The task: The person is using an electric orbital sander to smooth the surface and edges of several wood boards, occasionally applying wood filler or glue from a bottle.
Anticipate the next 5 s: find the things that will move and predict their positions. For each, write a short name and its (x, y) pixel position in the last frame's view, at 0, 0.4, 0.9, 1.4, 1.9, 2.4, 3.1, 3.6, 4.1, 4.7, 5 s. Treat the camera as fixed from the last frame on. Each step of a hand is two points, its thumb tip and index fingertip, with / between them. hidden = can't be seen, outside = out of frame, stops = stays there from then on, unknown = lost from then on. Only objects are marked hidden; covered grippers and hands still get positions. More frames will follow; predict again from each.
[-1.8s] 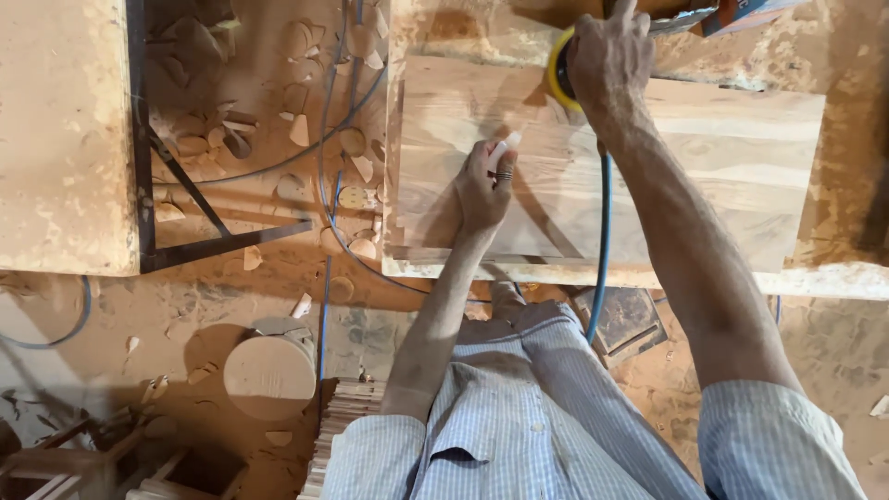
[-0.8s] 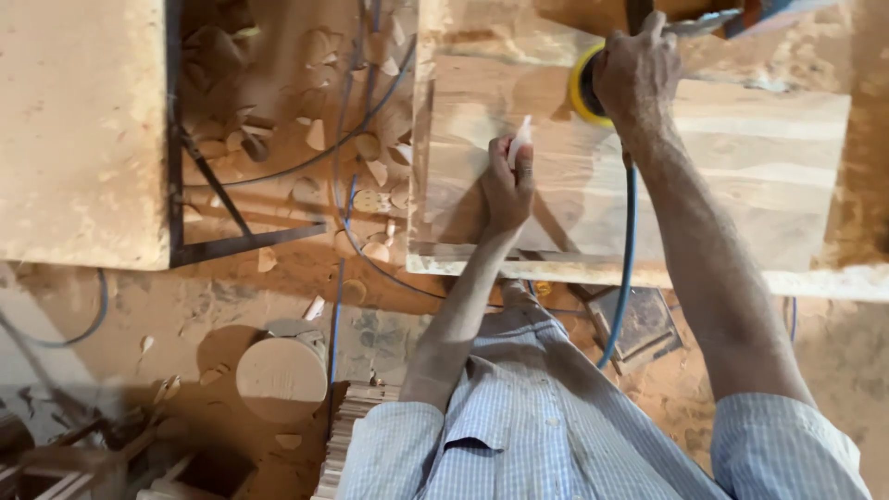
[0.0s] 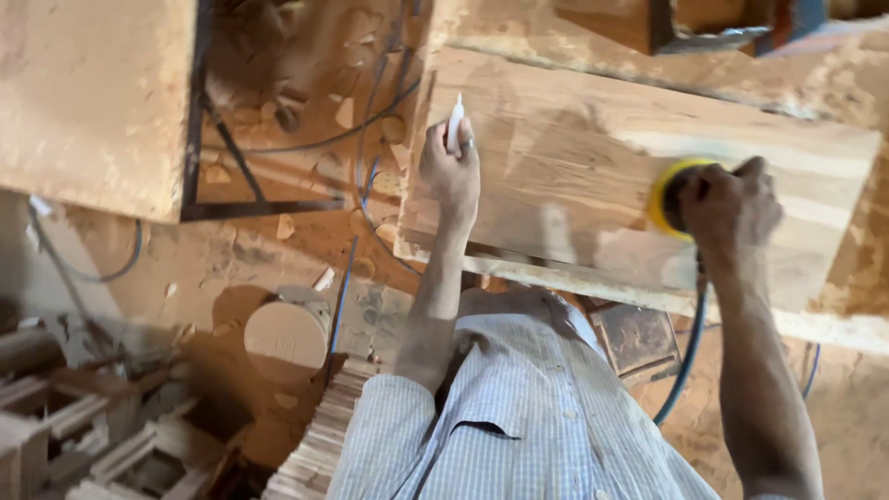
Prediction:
yellow and black orbital sander: (683, 197) (672, 199) (540, 124) (427, 41) (423, 51) (412, 57) (670, 219) (794, 258) (769, 253) (655, 165) (657, 164)
small white glue bottle: (456, 125) (439, 117) (404, 108) (361, 102) (368, 105) (377, 100) (546, 149) (663, 216) (660, 217) (586, 176) (558, 165)
left hand: (467, 121)/(459, 125) (451, 112)/(438, 117) (429, 107)/(424, 108) (389, 111)/(388, 107) (395, 112)/(402, 115) (393, 116)/(397, 114) (529, 153)/(521, 150) (636, 214)/(626, 203) (634, 211)/(628, 204) (567, 179)/(563, 174) (538, 161)/(535, 151)
right hand: (690, 183)/(698, 184) (687, 179)/(696, 179) (540, 103)/(546, 103) (432, 17)/(443, 26) (426, 23)/(433, 25) (413, 39)/(421, 38) (670, 210)/(671, 201) (820, 249)/(828, 248) (795, 239)/(809, 244) (669, 152)/(674, 160) (665, 165)/(675, 159)

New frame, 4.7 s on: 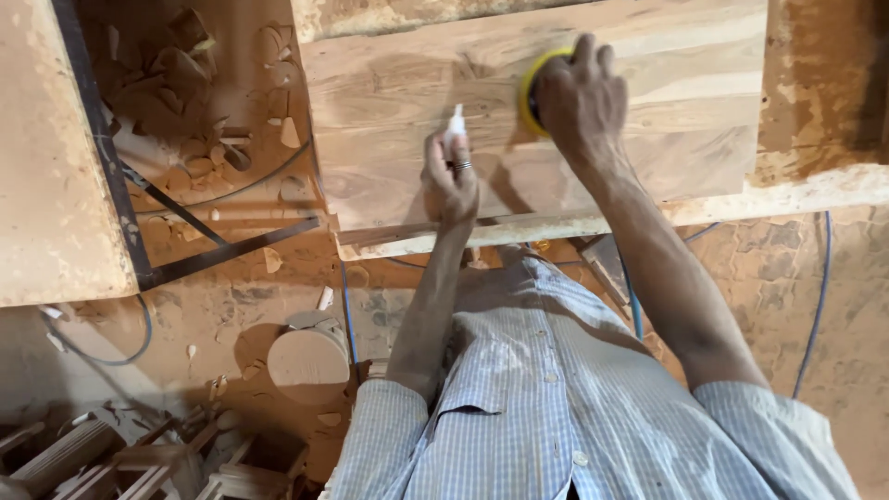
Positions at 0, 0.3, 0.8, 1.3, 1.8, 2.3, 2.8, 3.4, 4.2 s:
yellow and black orbital sander: (546, 93) (543, 92) (637, 155) (678, 177) (662, 235) (649, 350) (698, 332) outside (730, 61)
small white glue bottle: (454, 131) (418, 130) outside outside outside stops
light wooden board: (535, 118) (535, 118) (535, 118) (535, 118) (525, 127) (545, 155) (524, 117) (508, 132) (455, 125)
left hand: (459, 137)/(457, 134) (424, 129)/(421, 120) outside outside (546, 74)/(518, 18) (546, 264)/(564, 194) (516, 121)/(516, 101) (279, 169)/(189, 159) (231, 161)/(196, 158)
right hand: (553, 76)/(563, 82) (551, 91)/(559, 81) (627, 157)/(633, 145) (669, 179)/(699, 143) (643, 251)/(727, 219) (634, 354)/(703, 360) (680, 341)/(770, 349) outside (724, 84)/outside

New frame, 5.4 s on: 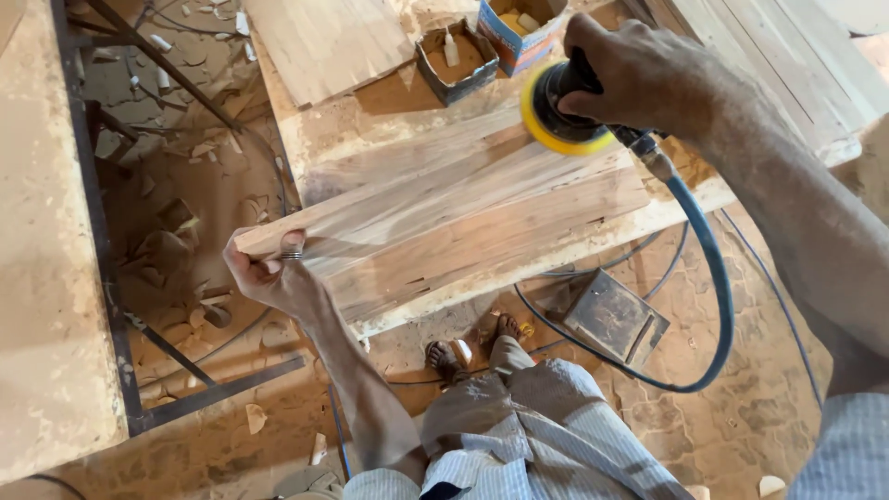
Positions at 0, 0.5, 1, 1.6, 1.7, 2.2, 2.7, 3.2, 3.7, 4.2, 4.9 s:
yellow and black orbital sander: (569, 104) (597, 96) (689, 61) (614, 95) (667, 69) (706, 47) (548, 138) (679, 69) (586, 109) (567, 121) (499, 140)
light wooden board: (438, 185) (441, 192) (465, 181) (458, 193) (461, 186) (475, 184) (463, 184) (467, 192) (443, 199) (440, 201) (425, 198)
left hand: (292, 221)/(259, 231) (294, 221)/(262, 229) (294, 224)/(257, 228) (295, 227)/(257, 233) (299, 230)/(260, 237) (303, 232)/(256, 238) (303, 226)/(260, 233) (306, 237)/(266, 249) (295, 241)/(260, 256) (293, 247)/(252, 260) (299, 239)/(247, 249)
right hand: (559, 107)/(581, 53) (593, 96)/(612, 38) (688, 55)/(713, 29) (608, 97)/(627, 40) (653, 73)/(675, 14) (706, 47)/(738, 13) (543, 139)/(550, 76) (670, 77)/(693, 35) (587, 124)/(579, 66) (568, 137)/(563, 78) (509, 159)/(497, 103)

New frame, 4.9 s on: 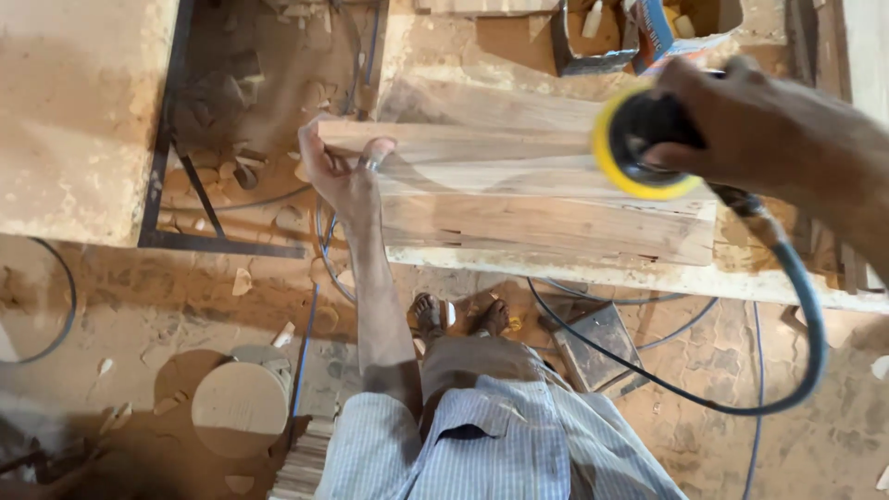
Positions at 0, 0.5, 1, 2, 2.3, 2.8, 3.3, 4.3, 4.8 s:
yellow and black orbital sander: (650, 139) (572, 127) (584, 128) (459, 142) (435, 135) (402, 133) (609, 178) (522, 127) (475, 99)
light wooden board: (535, 161) (528, 163) (519, 160) (523, 185) (536, 181) (540, 181) (559, 205) (598, 164) (568, 142)
left hand: (393, 139)/(340, 123) (402, 140)/(347, 120) (399, 140)/(353, 120) (417, 153)/(378, 126) (418, 159)/(392, 130) (412, 167)/(333, 144) (387, 169)/(346, 151) (421, 136)/(392, 113) (322, 140)/(357, 84)
right hand: (651, 164)/(670, 101) (569, 157)/(585, 81) (582, 155)/(595, 89) (469, 170)/(460, 111) (445, 163)/(442, 106) (401, 139)/(389, 92) (602, 188)/(598, 131) unknown

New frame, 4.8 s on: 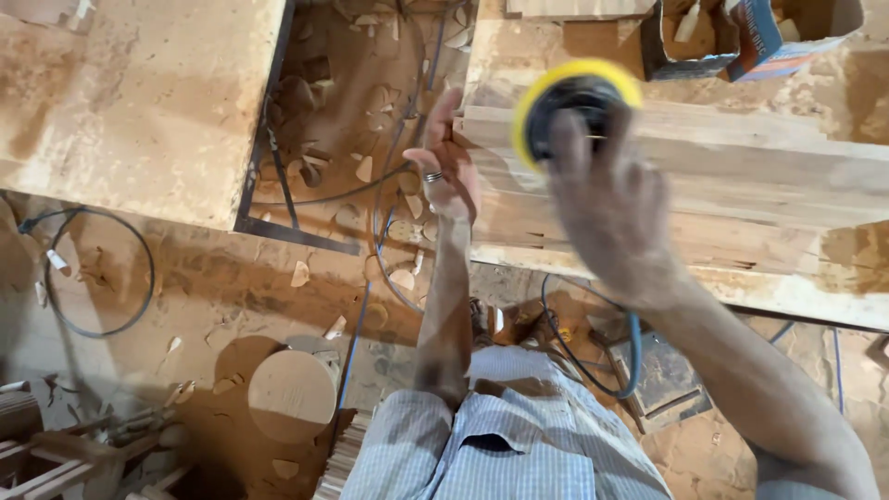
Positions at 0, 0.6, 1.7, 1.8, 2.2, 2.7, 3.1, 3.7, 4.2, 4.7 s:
yellow and black orbital sander: (576, 118) (724, 137) (738, 439) (716, 448) (705, 430) (669, 361) (714, 365) (678, 354) (693, 355) (638, 339)
light wooden board: (667, 164) (686, 174) (726, 185) (749, 170) (767, 175) (826, 174) (820, 182) (805, 194) (807, 192) (798, 195)
left hand: (414, 151)/(448, 97) (449, 113)/(448, 95) (780, 165)/(729, 123) (787, 180)/(742, 131) (775, 214)/(752, 136) (802, 295)/(798, 219) (794, 294)/(791, 220) (780, 285)/(776, 211) (787, 286)/(776, 212) (797, 283)/(780, 213)
right hand: (552, 157)/(570, 115) (678, 173)/(737, 134) (742, 439)/(810, 466) (716, 450)/(775, 470) (707, 439)/(736, 448) (685, 372)/(699, 369) (724, 373)/(731, 375) (689, 357)/(699, 364) (705, 356)/(712, 362) (650, 344)/(680, 353)

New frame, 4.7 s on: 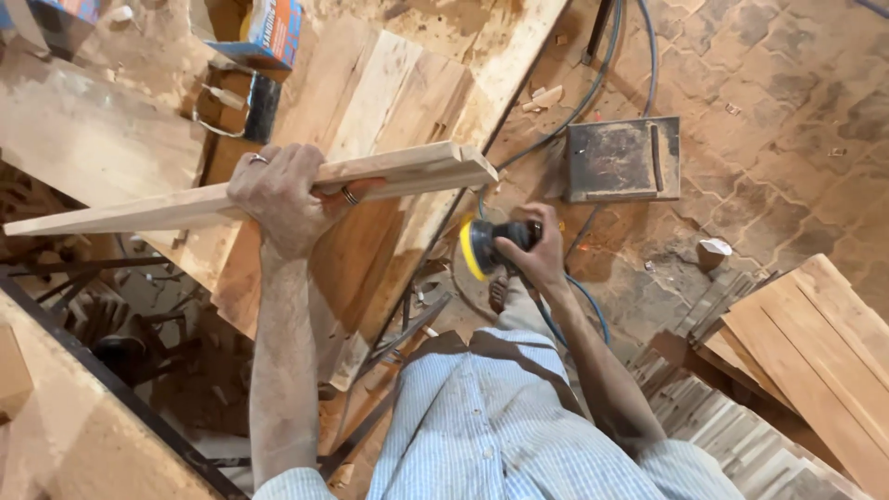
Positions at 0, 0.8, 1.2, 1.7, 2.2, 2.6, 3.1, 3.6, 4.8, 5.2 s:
yellow and black orbital sander: (493, 244) (523, 177) (527, 175) (540, 181) (541, 183) (548, 184) (551, 165) (560, 180) (542, 184) (595, 205)
light wooden board: (278, 194) (276, 197) (269, 203) (276, 185) (273, 186) (269, 189) (273, 177) (274, 176) (278, 173) (212, 126)
left hand: (382, 184)/(312, 188) (377, 191)/(306, 196) (378, 194)/(306, 196) (374, 204)/(319, 200) (374, 209)/(319, 202) (410, 192)/(333, 181) (424, 199)/(347, 190) (406, 168)/(343, 173) (401, 106)/(328, 114) (189, 147)/(148, 158)
right hand: (500, 236)/(526, 202) (529, 171)/(542, 156) (532, 169)/(549, 149) (542, 174)/(562, 151) (543, 178)/(564, 153) (549, 182)/(574, 158) (552, 137)/(550, 125) (543, 148)/(544, 149) (540, 193)/(576, 175) (592, 209)/(632, 190)

